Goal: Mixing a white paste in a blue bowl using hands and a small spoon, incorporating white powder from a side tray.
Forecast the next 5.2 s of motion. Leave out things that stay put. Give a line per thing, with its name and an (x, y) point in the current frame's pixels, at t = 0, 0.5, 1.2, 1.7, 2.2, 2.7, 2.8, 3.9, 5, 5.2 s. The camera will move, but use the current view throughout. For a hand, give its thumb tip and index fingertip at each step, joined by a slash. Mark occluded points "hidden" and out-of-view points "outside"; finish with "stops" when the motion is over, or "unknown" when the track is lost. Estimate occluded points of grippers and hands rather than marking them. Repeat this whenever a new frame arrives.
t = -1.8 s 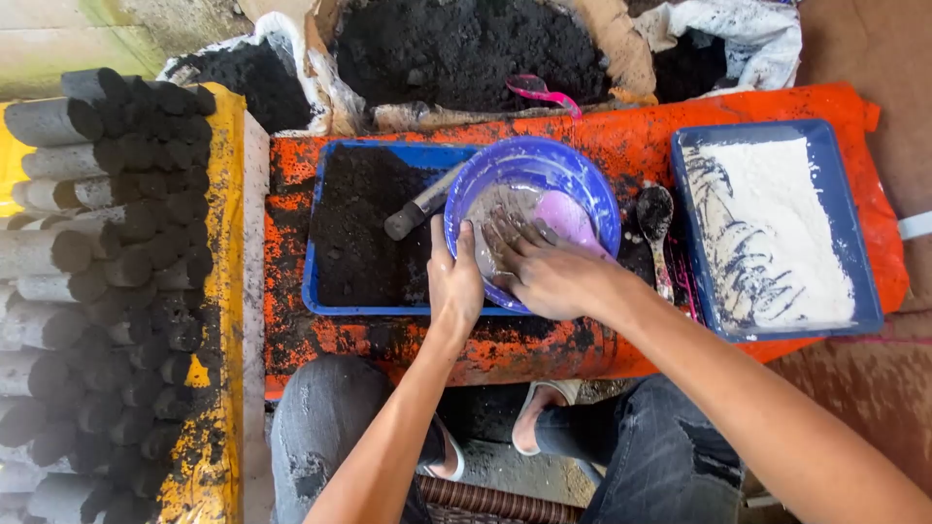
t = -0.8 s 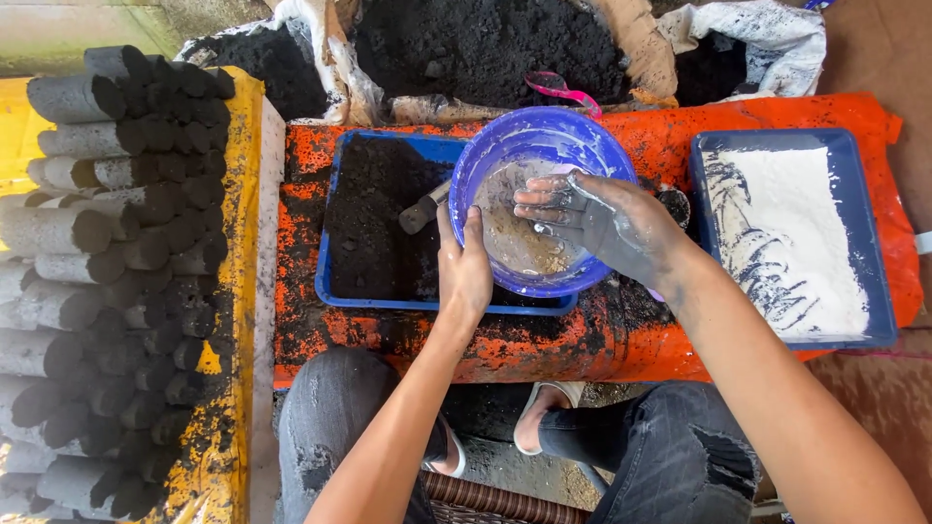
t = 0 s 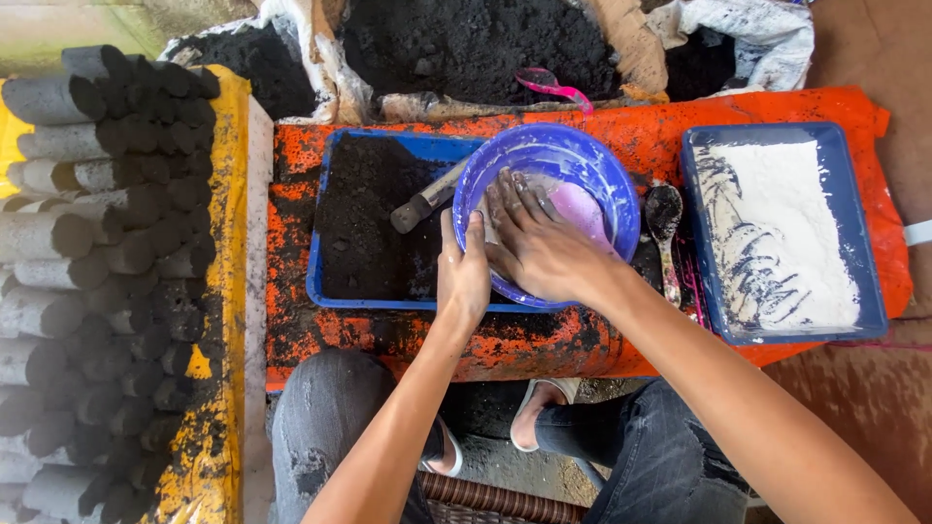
round blue plastic bowl: (546, 214) (560, 225) (536, 204) (540, 222) (541, 212) (541, 206) (535, 209) (500, 207) (494, 213) (501, 209)
lilac plastic rice spoon: (597, 237) (597, 237) (597, 237) (597, 237) (597, 237) (597, 237) (597, 237) (567, 184) (563, 186) (570, 175)
left hand: (473, 216)/(446, 212) (489, 223)/(460, 213) (472, 211)/(444, 212) (469, 222)/(444, 215) (472, 213)/(449, 214) (477, 202)/(452, 205) (467, 205)/(443, 209) (451, 210)/(432, 191) (451, 209)/(441, 182) (457, 202)/(457, 169)
right hand: (484, 252)/(490, 209) (486, 254)/(501, 219) (615, 143)/(541, 150) (473, 261)/(488, 225) (559, 155)/(538, 145) (487, 250)/(509, 250) (483, 258)/(504, 264) (563, 200)/(563, 183) (548, 196)/(528, 185) (557, 188)/(532, 172)

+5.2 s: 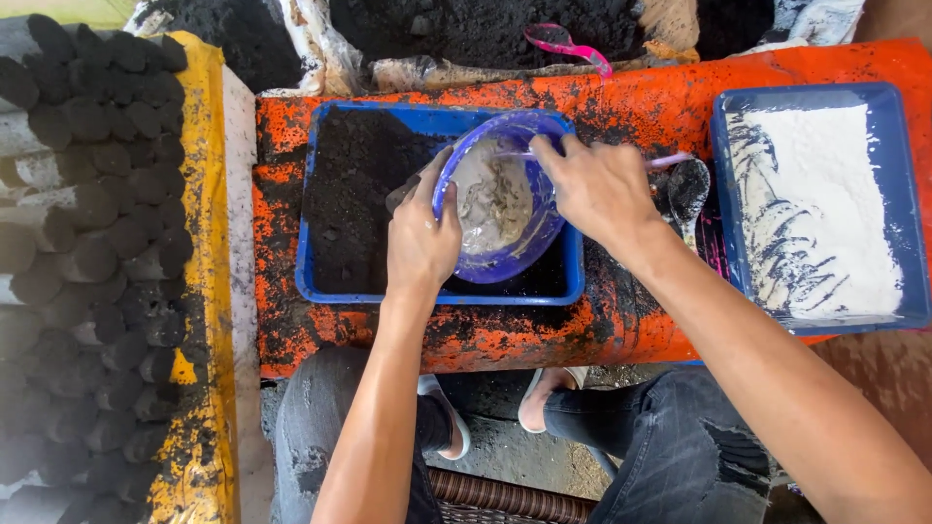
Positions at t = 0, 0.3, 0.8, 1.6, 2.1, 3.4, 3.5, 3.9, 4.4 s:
round blue plastic bowl: (502, 196) (510, 200) (499, 190) (481, 190) (492, 194) (505, 205) stops
lilac plastic rice spoon: (582, 160) (588, 167) (589, 205) (533, 234) (542, 243) (601, 171) (597, 171) (599, 175) (586, 187)
left hand: (452, 191)/(451, 152) (468, 194)/(455, 146) (446, 195)/(425, 161) (427, 192)/(417, 177) (431, 192)/(417, 186) (451, 202)/(430, 204) stops
right hand: (567, 170)/(538, 152) (572, 174)/(546, 150) (571, 212)/(564, 192) (525, 231)/(525, 232) (531, 229)/(524, 227) (584, 189)/(582, 174) (581, 193)/(595, 177) (572, 192)/(577, 176) (573, 184)/(558, 158)

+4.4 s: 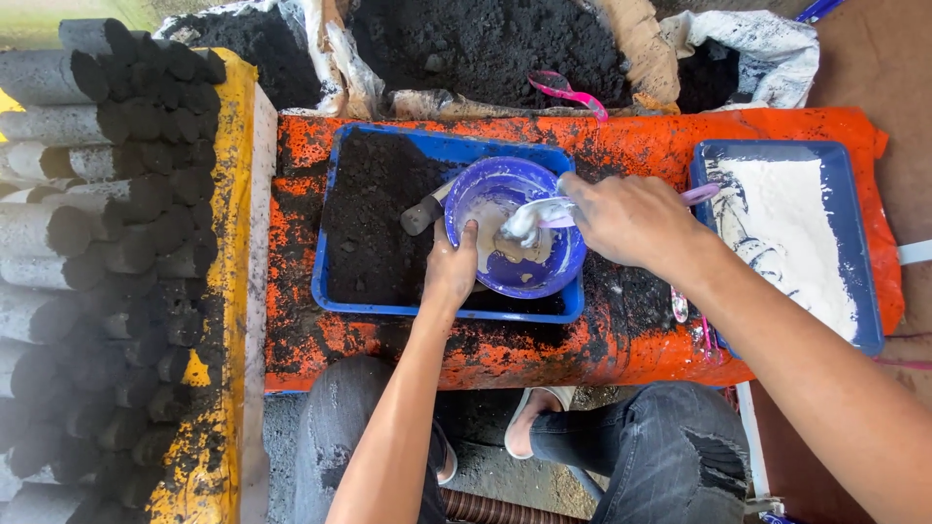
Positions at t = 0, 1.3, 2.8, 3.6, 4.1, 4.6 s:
right hand: (586, 209)/(571, 186) (573, 203)/(596, 191) (563, 218)/(575, 192) (563, 217)/(573, 209) (562, 224)/(584, 209) (568, 242)/(566, 202)

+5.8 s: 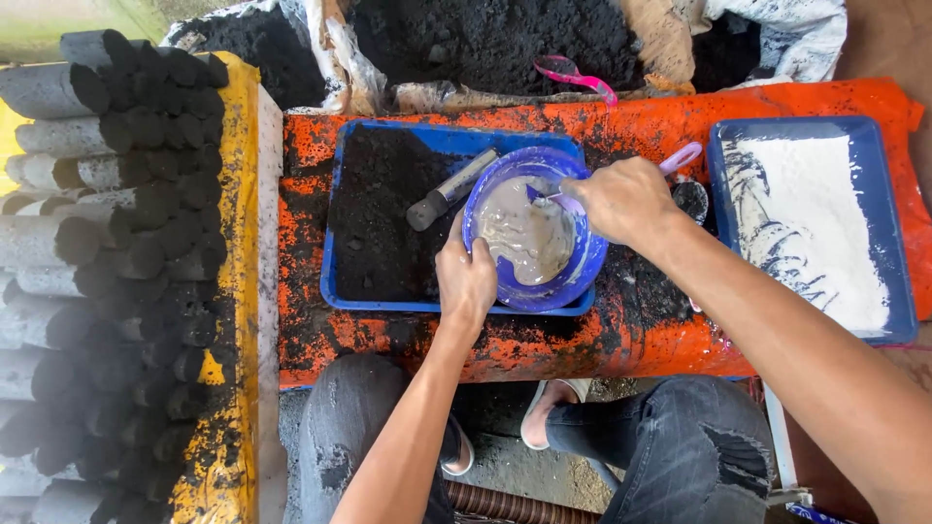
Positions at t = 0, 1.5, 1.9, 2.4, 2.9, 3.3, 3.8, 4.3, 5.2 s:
round blue plastic bowl: (534, 229) (529, 216) (527, 217) (525, 217) (526, 217) (527, 216) (526, 217) (527, 217) (524, 208)
lilac plastic rice spoon: (615, 186) (579, 229) (626, 191) (633, 173) (632, 187) (625, 197) (627, 195) (612, 199) (649, 148)
left hand: (485, 248)/(474, 211) (484, 231)/(464, 214) (484, 229)/(461, 215) (479, 229)/(459, 216) (481, 230)/(459, 218) (482, 226)/(462, 216) (488, 221)/(464, 216) (486, 220)/(461, 218) (464, 224)/(462, 205)
right hand: (595, 197)/(569, 192) (570, 229)/(570, 218) (609, 188)/(579, 179) (605, 172)/(576, 160) (603, 204)/(604, 161) (592, 211)/(609, 185) (565, 216)/(605, 182) (575, 219)/(588, 186) (602, 204)/(657, 92)

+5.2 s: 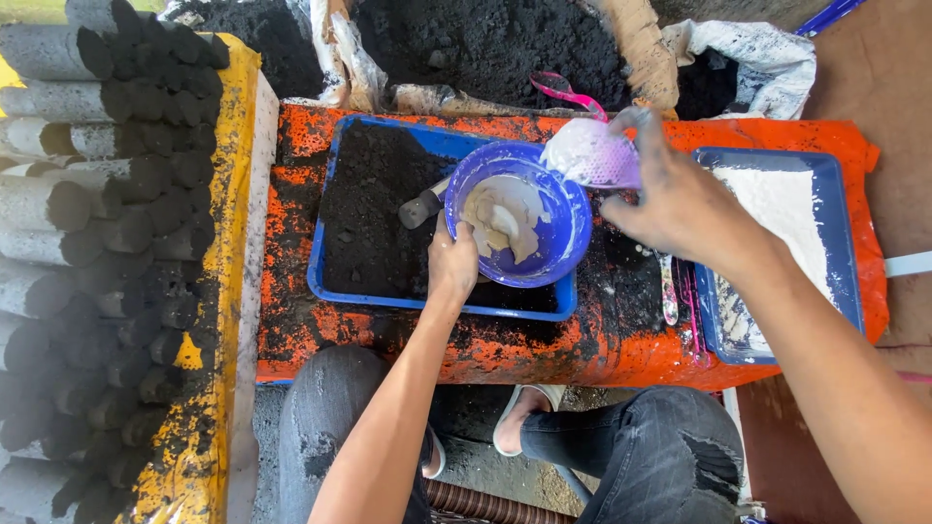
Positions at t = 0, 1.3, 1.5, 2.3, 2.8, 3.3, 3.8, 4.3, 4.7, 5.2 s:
round blue plastic bowl: (517, 213) (532, 215) (531, 213) (534, 205) (538, 220) (513, 198) (510, 193) (521, 227) (517, 232) (513, 235)
lilac plastic rice spoon: (641, 162) (591, 222) (584, 222) (585, 202) (582, 203) (536, 209) (549, 160) (598, 195) (599, 211) (603, 242)
left hand: (458, 223)/(456, 206) (491, 245)/(475, 197) (494, 241)/(475, 196) (497, 237)/(471, 191) (492, 239)/(476, 204) (468, 207)/(458, 220) (468, 214)/(464, 205) (474, 236)/(463, 204) (471, 244)/(461, 208) (467, 244)/(456, 211)
right hand: (595, 211)/(651, 110) (574, 219)/(582, 208) (564, 221)/(572, 213) (569, 195)/(575, 178) (565, 200)/(562, 178) (512, 214)/(486, 193) (530, 163)/(498, 157) (572, 198)/(547, 196) (566, 230)/(559, 225) (565, 245)/(565, 240)

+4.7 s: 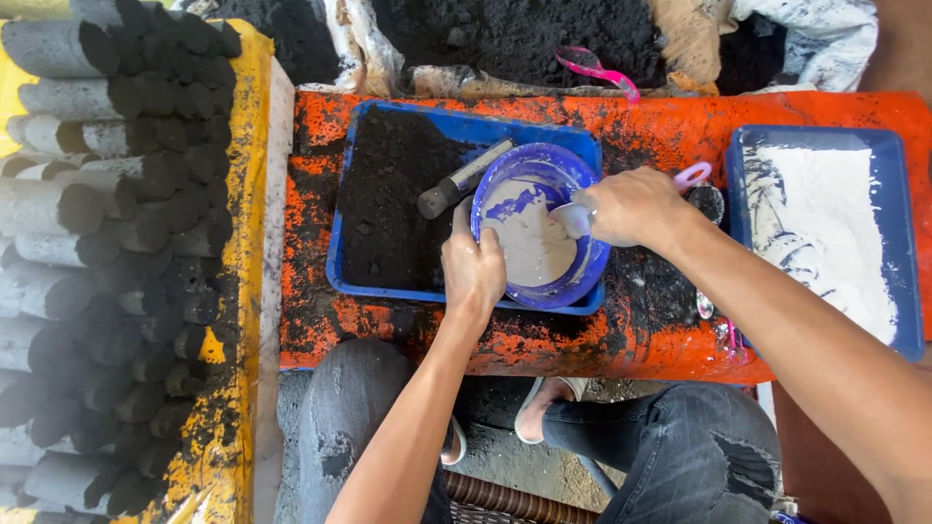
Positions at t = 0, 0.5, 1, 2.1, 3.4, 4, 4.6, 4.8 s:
lilac plastic rice spoon: (629, 199) (632, 231) (602, 254) (583, 246) (638, 180) (625, 186) (632, 184) (630, 192)
left hand: (490, 237)/(480, 199) (486, 238)/(475, 201) (481, 233)/(468, 201) (484, 224)/(454, 206) (490, 219)/(476, 204) stops
right hand: (592, 220)/(585, 214) (591, 235)/(591, 229) (575, 256)/(571, 256) (563, 255)/(541, 225) (609, 177)/(578, 167) (577, 179)/(585, 161) (566, 194)/(595, 166) (577, 194)/(596, 167)

